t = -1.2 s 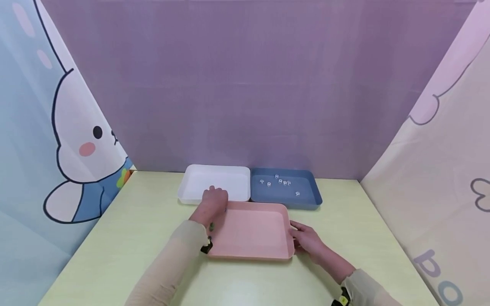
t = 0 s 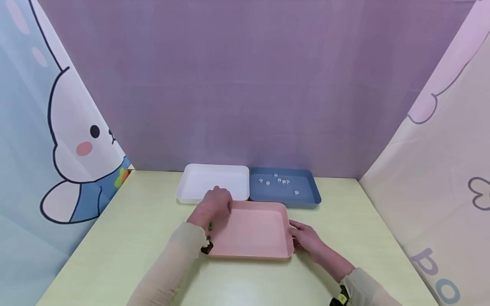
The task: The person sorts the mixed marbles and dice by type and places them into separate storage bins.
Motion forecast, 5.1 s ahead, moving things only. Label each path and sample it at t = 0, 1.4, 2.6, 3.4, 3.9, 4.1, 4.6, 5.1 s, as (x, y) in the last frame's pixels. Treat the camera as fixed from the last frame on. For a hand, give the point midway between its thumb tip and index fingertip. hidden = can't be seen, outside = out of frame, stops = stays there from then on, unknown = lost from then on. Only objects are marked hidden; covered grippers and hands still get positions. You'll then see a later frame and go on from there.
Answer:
blue glass marble: hidden (241, 192) (246, 182) (246, 182) (238, 198) hidden hidden hidden
left hand: (226, 212) (241, 192) (246, 184) (246, 184) (245, 183) (243, 184) (233, 183) (226, 190)

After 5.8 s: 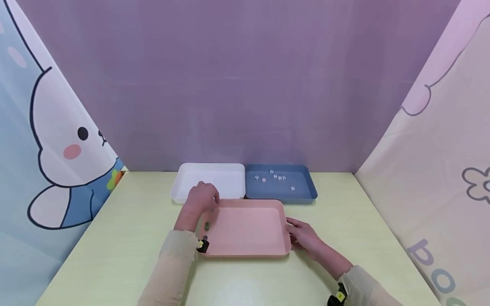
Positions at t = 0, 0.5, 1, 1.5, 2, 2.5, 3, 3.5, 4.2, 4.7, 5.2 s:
blue glass marble: hidden hidden hidden hidden hidden hidden (234, 197) (240, 190) (242, 183) stops
left hand: (215, 204) (211, 207) (207, 213) (207, 210) (215, 208) (225, 206) (233, 199) (239, 192) (242, 184) stops

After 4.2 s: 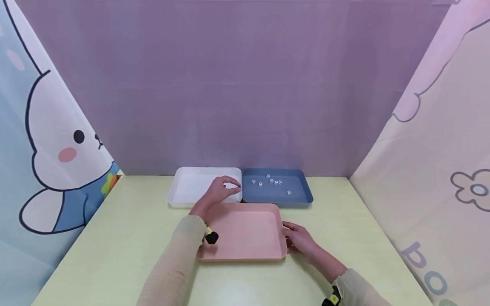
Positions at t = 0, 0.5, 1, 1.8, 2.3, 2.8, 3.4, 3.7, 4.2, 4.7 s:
blue glass marble: (239, 186) (240, 186) (240, 187) (235, 179) (232, 174) stops
left hand: (239, 188) (240, 187) (240, 188) (240, 189) (235, 193) (219, 201) (204, 215) (203, 219) (203, 219) (214, 218)

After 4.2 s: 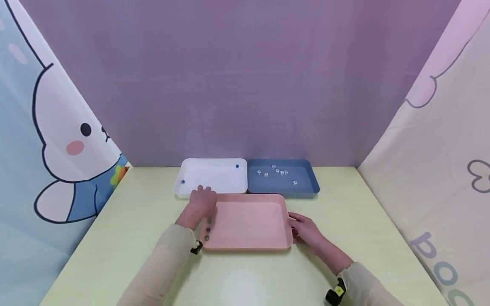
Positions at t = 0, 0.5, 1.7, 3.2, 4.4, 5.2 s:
light green glass marble: hidden hidden (236, 183) (245, 171) stops
left hand: (209, 210) (220, 209) (236, 184) (245, 178) (217, 200) (209, 210)

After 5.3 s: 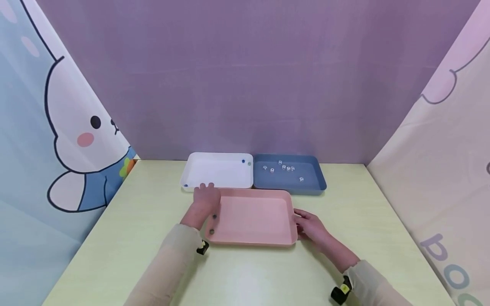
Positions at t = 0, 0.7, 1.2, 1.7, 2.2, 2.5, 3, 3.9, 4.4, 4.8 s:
green glass marble: hidden hidden hidden (240, 186) (247, 174) (246, 169) (251, 169) hidden hidden hidden
left hand: (213, 204) (216, 207) (227, 199) (240, 188) (246, 175) (246, 170) (251, 170) (250, 167) (247, 172) (242, 181)

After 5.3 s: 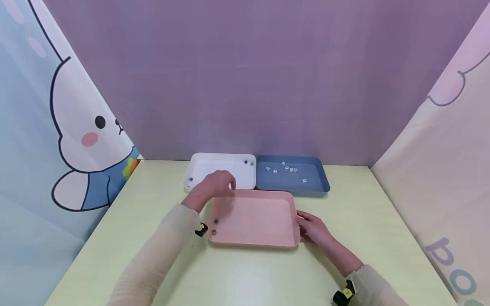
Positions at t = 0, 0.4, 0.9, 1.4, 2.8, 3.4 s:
dark blue glass marble: (216, 221) (216, 221) (216, 221) hidden hidden (243, 190)
left hand: (232, 192) (227, 204) (217, 216) (214, 221) (226, 204) (241, 191)

